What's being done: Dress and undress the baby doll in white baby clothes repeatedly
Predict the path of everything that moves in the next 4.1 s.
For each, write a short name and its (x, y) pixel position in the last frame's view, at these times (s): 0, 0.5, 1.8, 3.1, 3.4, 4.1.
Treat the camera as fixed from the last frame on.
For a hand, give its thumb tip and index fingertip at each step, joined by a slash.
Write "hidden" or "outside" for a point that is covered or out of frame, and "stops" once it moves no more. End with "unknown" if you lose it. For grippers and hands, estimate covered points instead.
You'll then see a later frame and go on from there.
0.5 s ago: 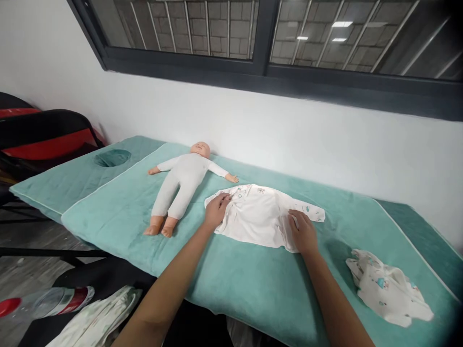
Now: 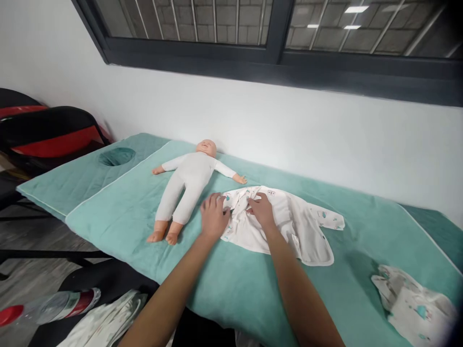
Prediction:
white printed baby shirt: (276, 222) (283, 221) (283, 224) (264, 223) (264, 225) (256, 223)
left hand: (226, 210)/(226, 199) (212, 198)/(219, 189) (226, 224)/(228, 216) (278, 256)/(278, 253) (274, 270)/(273, 267) (174, 177)/(177, 181)
right hand: (248, 199)/(253, 195) (252, 198)/(252, 202) (247, 202)/(247, 187) (268, 206)/(267, 197) (270, 205)/(268, 198) (216, 163)/(225, 157)

